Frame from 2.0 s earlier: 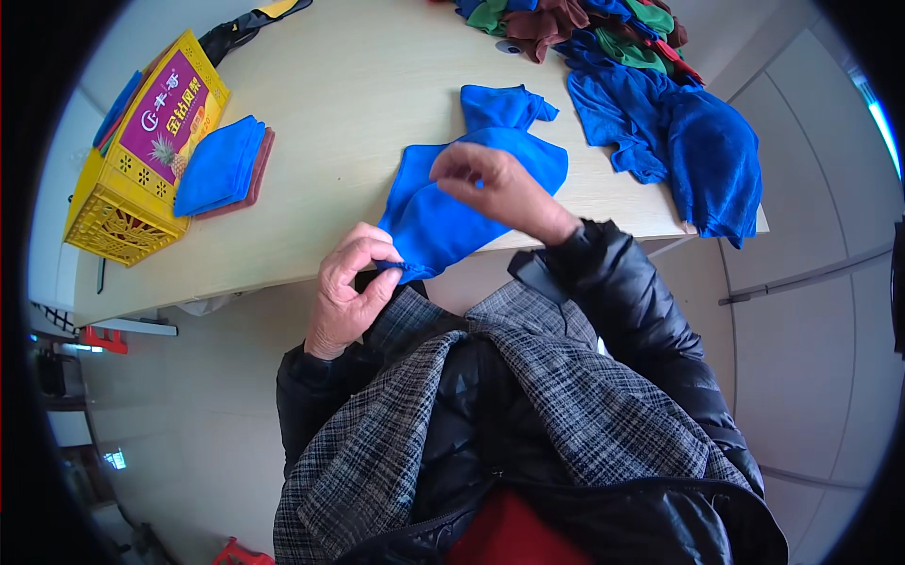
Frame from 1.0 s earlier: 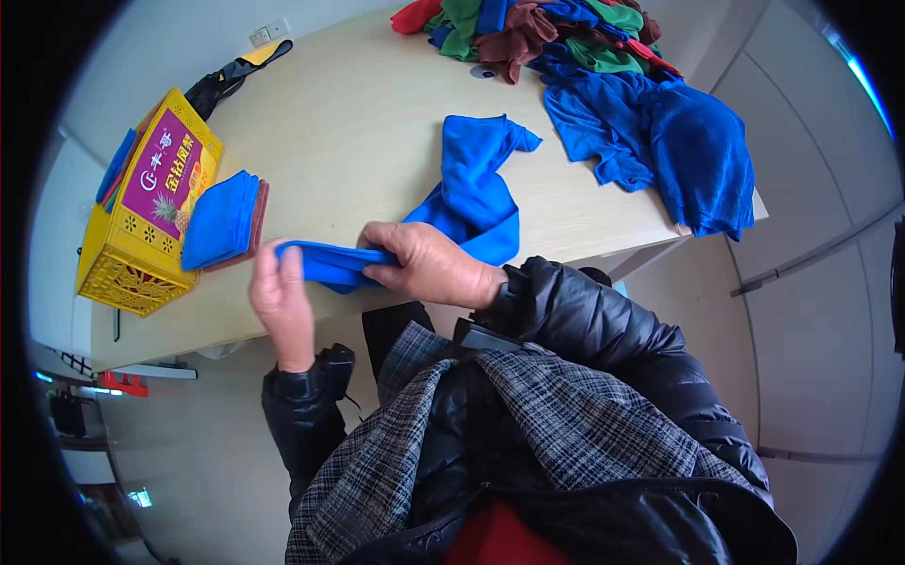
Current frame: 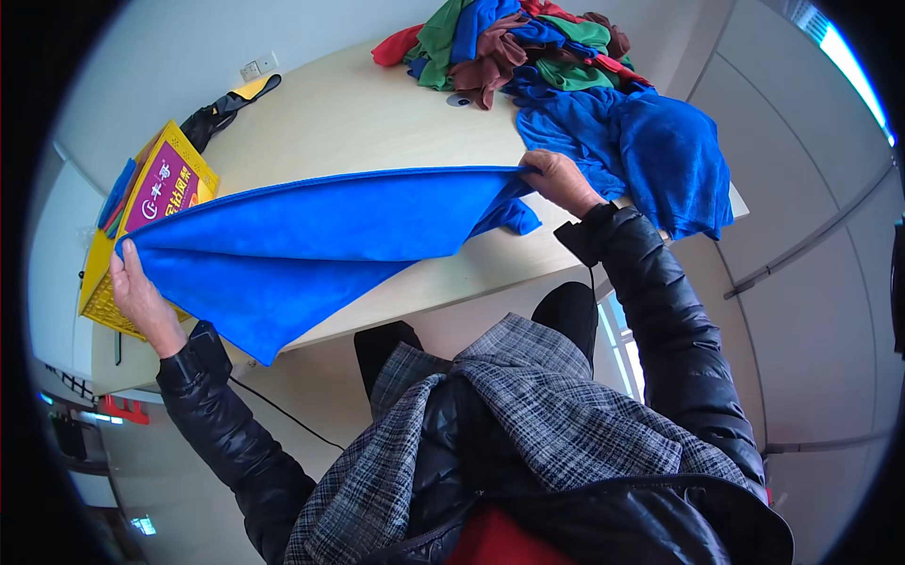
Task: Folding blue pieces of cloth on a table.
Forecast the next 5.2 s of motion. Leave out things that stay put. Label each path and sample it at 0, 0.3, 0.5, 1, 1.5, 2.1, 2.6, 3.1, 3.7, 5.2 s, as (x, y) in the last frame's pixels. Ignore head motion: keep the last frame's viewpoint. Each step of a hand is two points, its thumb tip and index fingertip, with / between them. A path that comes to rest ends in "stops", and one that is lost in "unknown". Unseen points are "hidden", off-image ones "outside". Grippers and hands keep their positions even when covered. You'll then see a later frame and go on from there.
blue cloth: (339, 240) (339, 223) (340, 218) (386, 217) (393, 240) (382, 257) (406, 277) (414, 277) (379, 238) (388, 126)
left hand: (125, 242)/(135, 235) (103, 261)/(109, 251) (90, 275)/(97, 261) (106, 254)/(112, 244) (201, 222)/(205, 223) (305, 186)/(300, 205) (395, 242)/(386, 244) (400, 246)/(393, 238) (417, 257)/(415, 239) (207, 67)/(211, 70)
right hand: (524, 177)/(523, 172) (544, 144)/(547, 136) (570, 126)/(570, 121) (624, 68)/(620, 68) (529, 109)/(532, 115) (415, 174)/(420, 177) (402, 233)/(405, 239) (407, 240)/(408, 238) (423, 244)/(422, 237) (553, 65)/(543, 54)

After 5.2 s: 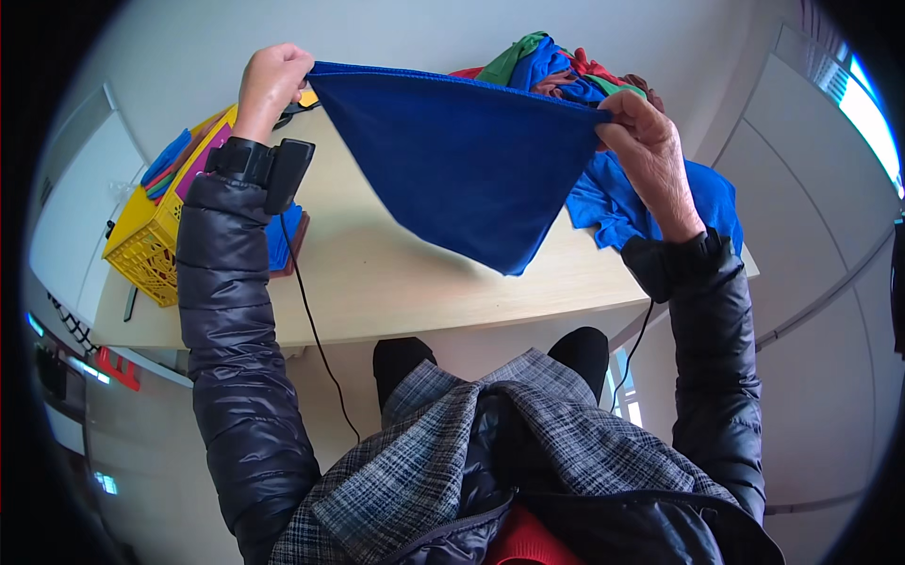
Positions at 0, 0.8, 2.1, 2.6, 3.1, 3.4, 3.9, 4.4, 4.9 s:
blue cloth: (464, 155) (456, 155) (452, 135) (452, 248) (446, 258) stops
left hand: (307, 62)/(308, 66) (293, 84)/(304, 83) (387, 100)/(392, 95) (377, 291)/(379, 284) (373, 332)/(371, 325) (378, 323)/(377, 322) (370, 331)/(370, 329) (370, 329)/(368, 324) (393, 299)/(384, 264)
right hand: (602, 127)/(595, 117) (565, 123)/(554, 118) (524, 188)/(522, 164) (409, 309)/(406, 304) (544, 269)/(553, 266) (551, 265)/(558, 263) (547, 271)/(551, 270) (547, 273)/(548, 261) (497, 317)/(494, 284)

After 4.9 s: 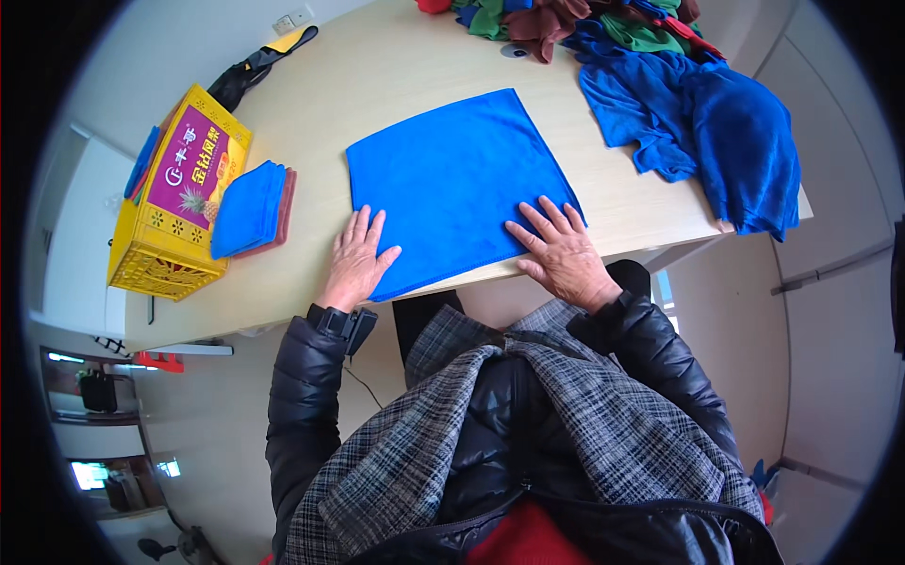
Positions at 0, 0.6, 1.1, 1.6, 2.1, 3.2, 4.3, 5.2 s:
left hand: (395, 250)/(379, 211) (413, 184)/(396, 151) (502, 129)/(490, 101) unknown
right hand: (516, 264)/(509, 223) (522, 256)/(523, 217) (519, 258)/(525, 220) (522, 257)/(526, 221) (523, 254)/(526, 222) (528, 234)/(525, 201) (500, 194)/(506, 154) (441, 151)/(443, 120)

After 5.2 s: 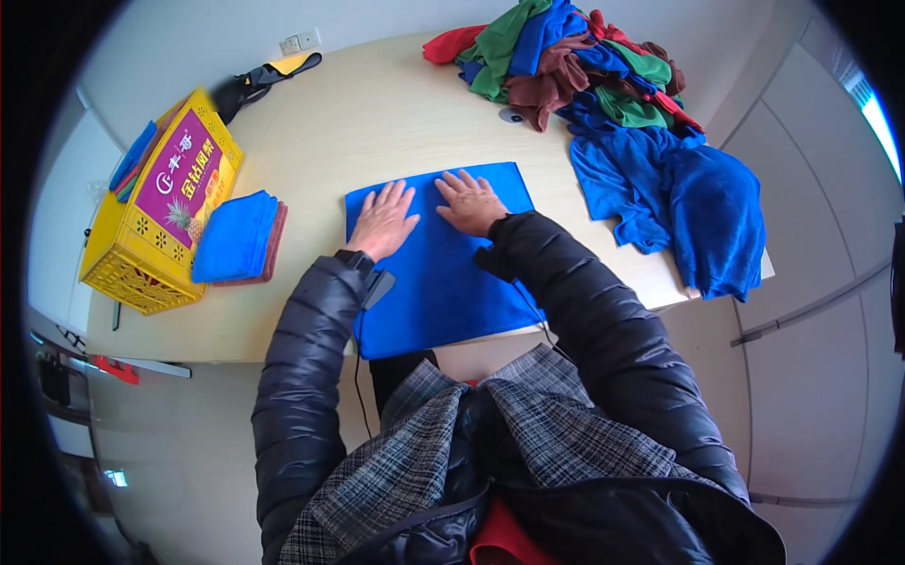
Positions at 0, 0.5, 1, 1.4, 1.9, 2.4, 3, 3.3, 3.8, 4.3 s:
blue cloth: (443, 257) (443, 257) (443, 257) (443, 257) (445, 274) (440, 251) (442, 252) (442, 270) (449, 281) (442, 283)
left hand: (414, 219)/(406, 189) (391, 208)/(379, 184) (397, 270)/(383, 233) (396, 338)/(390, 295) (359, 371)/(363, 359) (343, 238)/(337, 242) (350, 272)/(331, 249) (349, 297)/(328, 273) (349, 313)/(332, 290) (474, 288)/(466, 259)
right hand: (435, 210)/(438, 178) (469, 190)/(479, 163) (483, 262)/(489, 222) (518, 292)/(523, 248) (546, 338)/(532, 304) (515, 218)/(521, 215) (531, 234)/(538, 227) (539, 261)/(550, 242) (551, 273)/(560, 250) (481, 275)/(493, 238)

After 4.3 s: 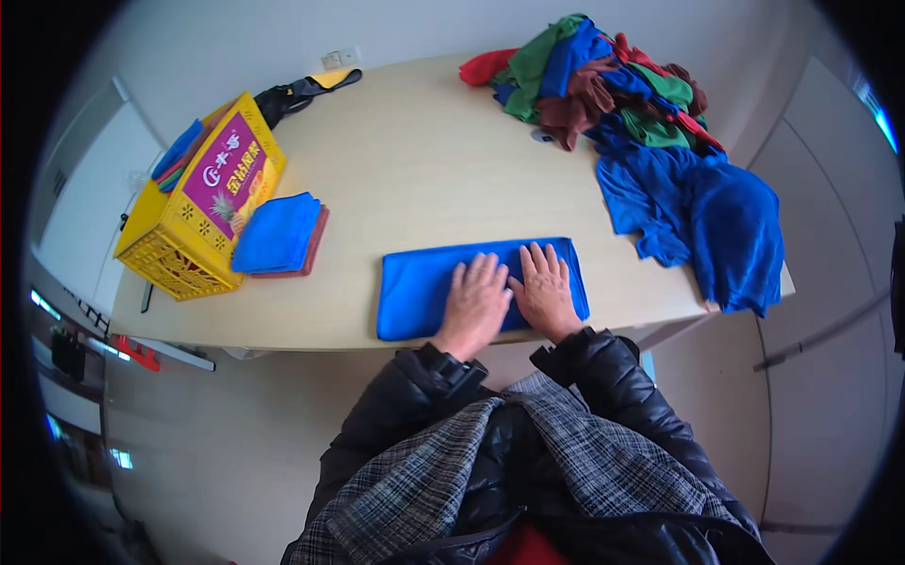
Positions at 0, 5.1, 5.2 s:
right hand: (511, 282)/(524, 247) (532, 282)/(540, 253) (531, 286)/(539, 255)

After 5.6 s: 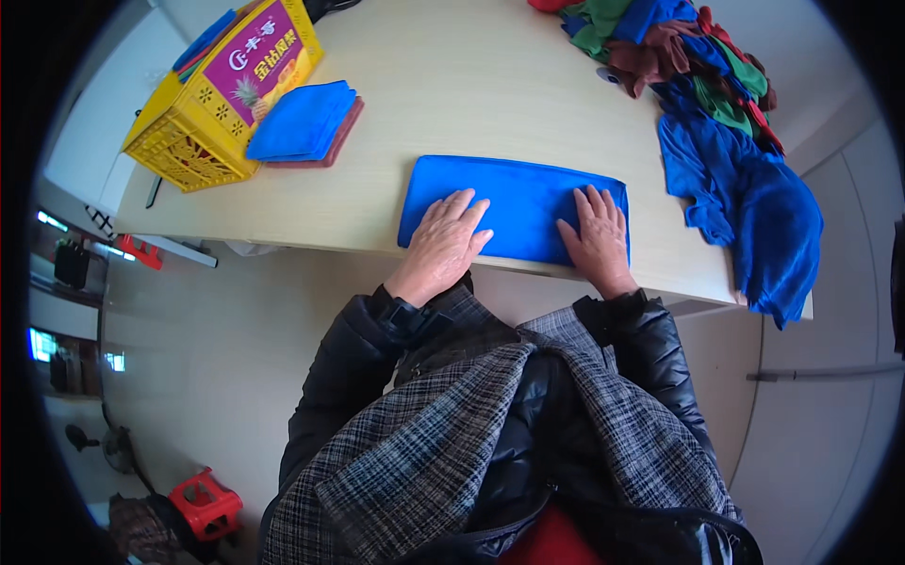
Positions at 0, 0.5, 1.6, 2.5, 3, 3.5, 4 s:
blue cloth: (513, 209) (513, 209) (518, 211) (480, 205) (530, 203) (539, 212) (531, 205)
left hand: (490, 238)/(489, 210) (464, 242)/(459, 206) (436, 193)/(414, 191) (403, 156)/(415, 157) (539, 141)/(535, 143) (582, 190)/(564, 187) (519, 202)/(517, 189)
right hand: (563, 223)/(580, 190) (555, 240)/(575, 204) (559, 213)/(584, 183) (472, 207)/(491, 174) (484, 259)/(493, 219) (483, 294)/(488, 248) (500, 293)/(500, 251)

